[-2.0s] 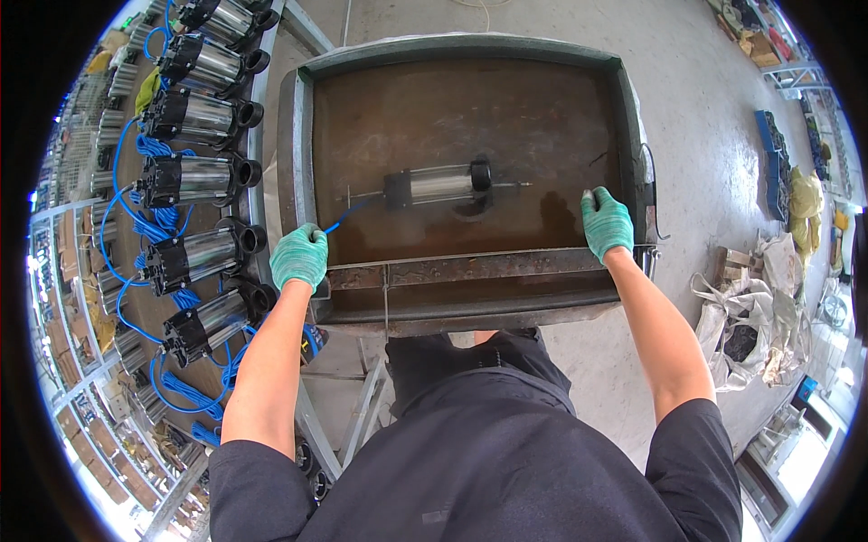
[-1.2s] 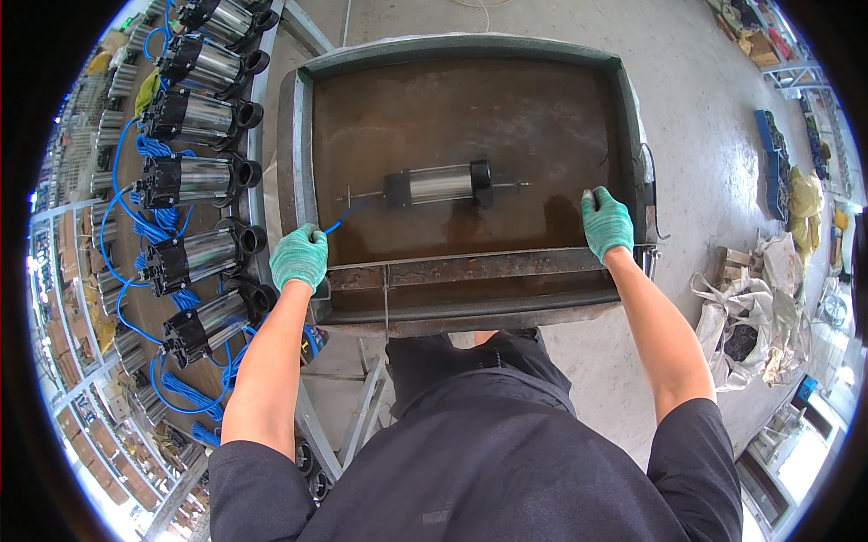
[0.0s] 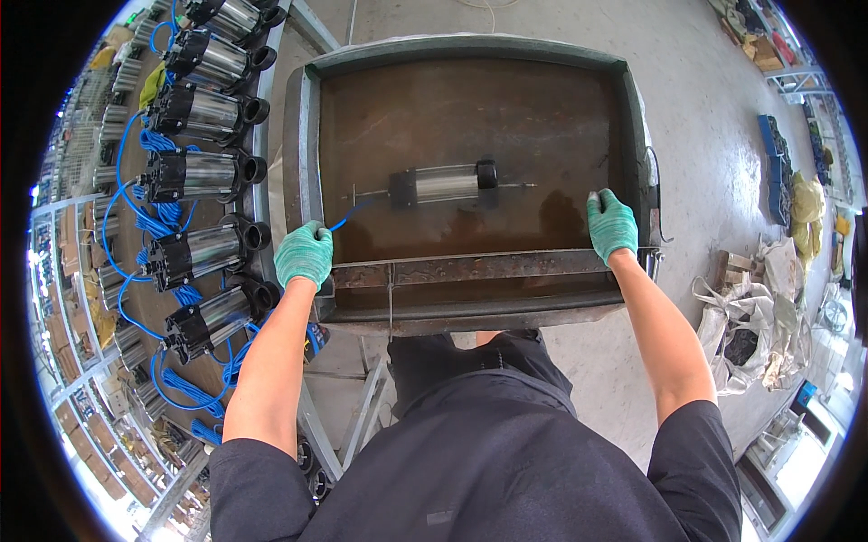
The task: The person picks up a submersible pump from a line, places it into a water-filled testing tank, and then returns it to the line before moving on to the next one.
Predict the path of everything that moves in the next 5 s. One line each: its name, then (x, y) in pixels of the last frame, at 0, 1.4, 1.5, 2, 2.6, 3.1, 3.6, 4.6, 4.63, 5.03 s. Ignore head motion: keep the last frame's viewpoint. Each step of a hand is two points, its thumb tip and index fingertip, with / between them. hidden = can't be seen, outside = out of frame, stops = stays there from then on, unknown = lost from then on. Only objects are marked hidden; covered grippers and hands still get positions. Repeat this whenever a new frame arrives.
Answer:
steel and black submersible pump: (445, 183) (444, 184) (443, 184) (437, 194) (427, 306) (436, 317) stops
metal T-handle tool: (365, 194) (365, 194) (365, 194) (376, 205) (328, 278) (343, 299) (342, 297) (352, 298) (352, 298) (348, 304)
left hand: (323, 230)/(319, 232) (332, 229)/(331, 232) (332, 228)/(332, 232) (322, 219)/(320, 213) (235, 356)/(235, 343) (322, 404)/(316, 383) (327, 328)/(317, 298) (338, 310)/(336, 292) (338, 307)/(336, 292) (333, 313)/(338, 292)
right hand: (594, 193)/(599, 200) (488, 170)/(503, 146) (489, 172)/(503, 145) (499, 173)/(508, 133) (521, 268)/(524, 257) (498, 299)/(501, 285) (490, 300)/(493, 283) (501, 298)/(501, 284) stops

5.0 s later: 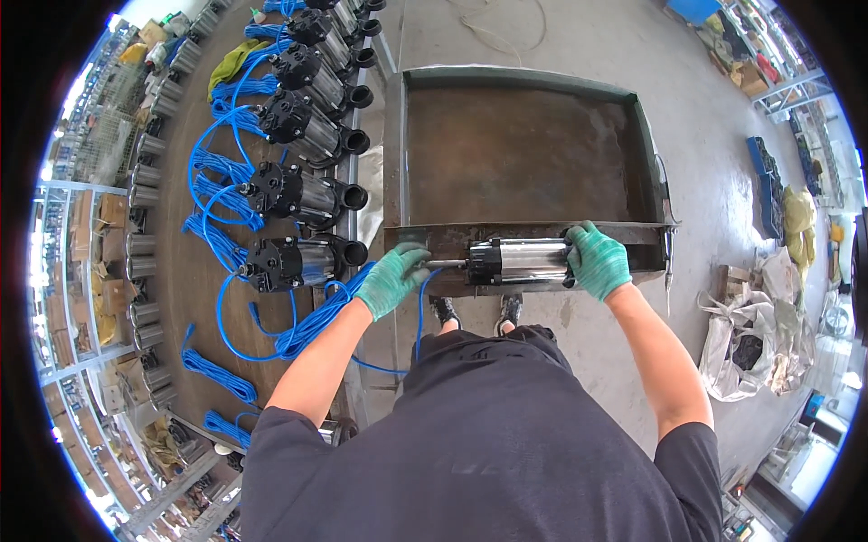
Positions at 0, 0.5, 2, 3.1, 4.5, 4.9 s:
metal T-handle tool: (438, 263) (439, 262) (411, 236) stops
metal rod fitting with black head: hidden hidden hidden (578, 262) (585, 255) (600, 263)
left hand: (428, 267)/(428, 252) (429, 275)/(425, 251) (389, 235)/(394, 252) (472, 285)/(450, 254) (488, 279)/(463, 250) (489, 278)/(466, 251)
right hand: (575, 247)/(573, 237) (575, 248)/(572, 237) (571, 248)/(570, 237) (588, 264)/(590, 261) (592, 261)/(595, 258) (600, 254)/(596, 259)

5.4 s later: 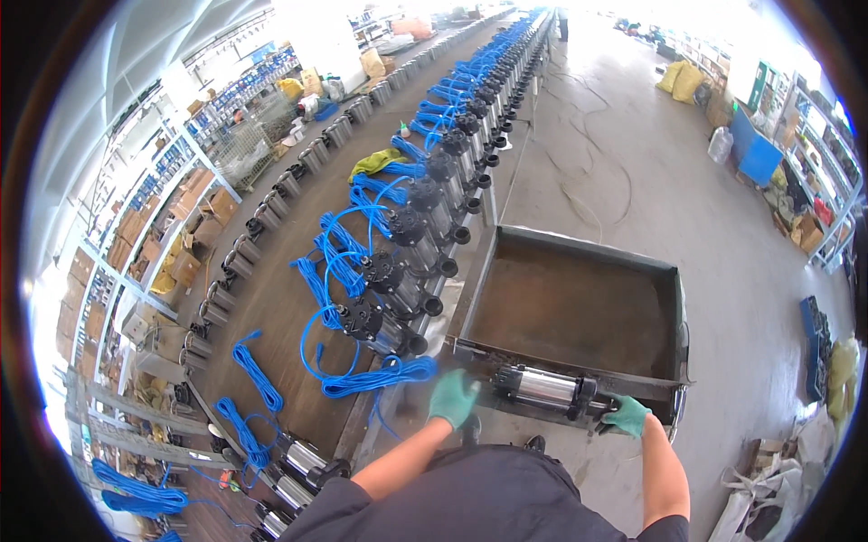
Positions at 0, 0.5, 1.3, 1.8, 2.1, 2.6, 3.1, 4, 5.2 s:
steel and black submersible pump: (545, 389) (541, 388) (597, 395) (582, 393) (581, 393) (573, 388) (539, 390) (523, 394) (322, 423)
coiled blue power cable: (380, 377) (380, 377) (380, 377) (380, 377) (380, 377) (380, 377) (380, 377) (288, 457) (244, 360)
left hand: (476, 385)/(462, 370) (460, 375)/(460, 387) (539, 397)/(536, 397) (535, 400)/(536, 401) (536, 402)/(534, 402) (504, 371)/(499, 375) (435, 389)/(440, 391) (329, 482)/(331, 468) (265, 376)/(260, 381)
right hand: (603, 420)/(595, 399) (614, 409)/(613, 401) (626, 401)/(629, 401) (602, 404)/(607, 402) (603, 406)/(608, 402) (611, 400)/(610, 383) (587, 385)/(586, 374) (568, 401)/(561, 390) (469, 384)/(478, 377)

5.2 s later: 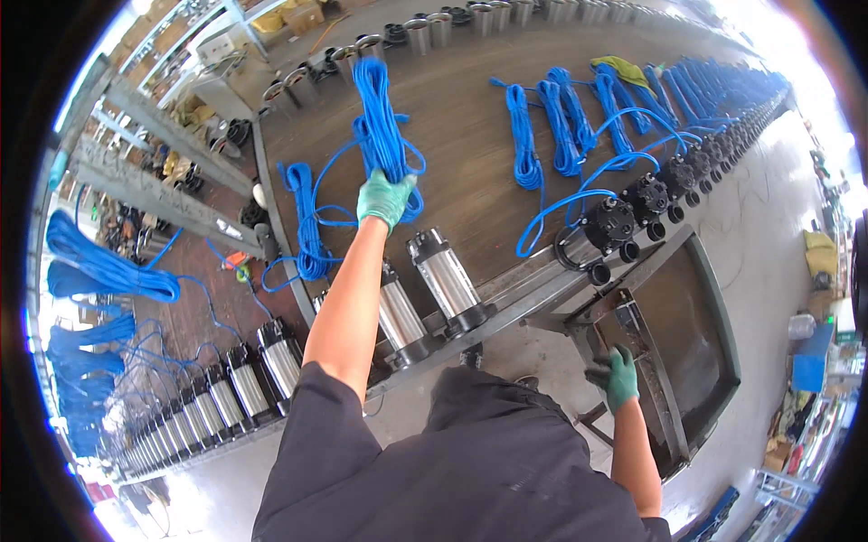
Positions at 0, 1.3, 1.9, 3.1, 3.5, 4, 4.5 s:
steel and black submersible pump: (602, 233) (647, 408) (639, 405) (631, 378) (631, 379) (635, 385) (640, 388)
coiled blue power cable: (384, 140) (423, 167) stops
metal rod fitting with black head: hidden hidden hidden (637, 480) (651, 482) (645, 440) (648, 440)
left hand: (408, 178)/(391, 177) (704, 382)/(687, 392) (614, 336)/(603, 344) (612, 360)/(609, 338) (612, 361)/(609, 338) (616, 366)/(613, 342) (620, 370)/(620, 346)
right hand: (614, 349)/(613, 344) (638, 405)/(627, 389) (663, 439)/(670, 424) (649, 479)/(645, 481) (660, 481)/(658, 482) (644, 446)/(648, 443) (647, 445)/(651, 441)

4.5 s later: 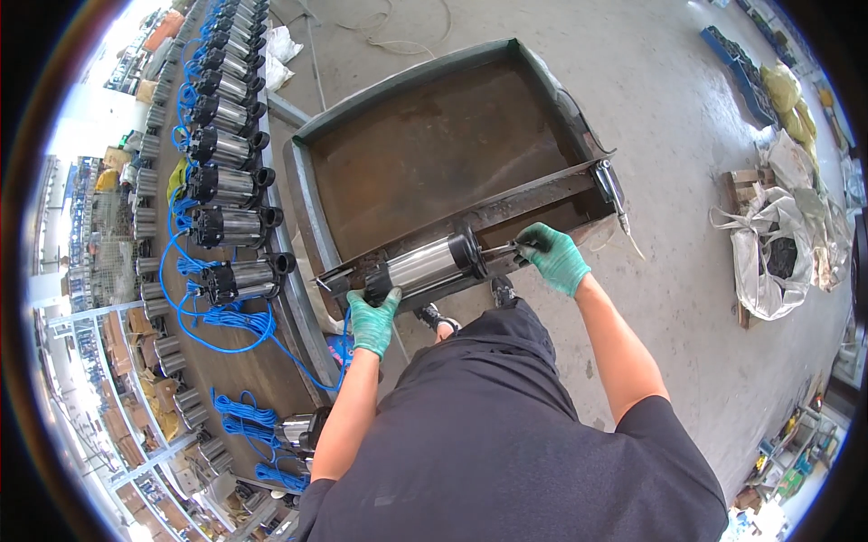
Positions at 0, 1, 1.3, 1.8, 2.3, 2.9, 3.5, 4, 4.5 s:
right hand: (520, 250)/(517, 242) (512, 227)/(515, 236) (507, 230)/(509, 247) (505, 231)/(512, 234) (503, 227)/(508, 222) (498, 230)/(513, 253) (505, 225)/(498, 238) (503, 233)/(506, 239) (503, 232)/(515, 256)

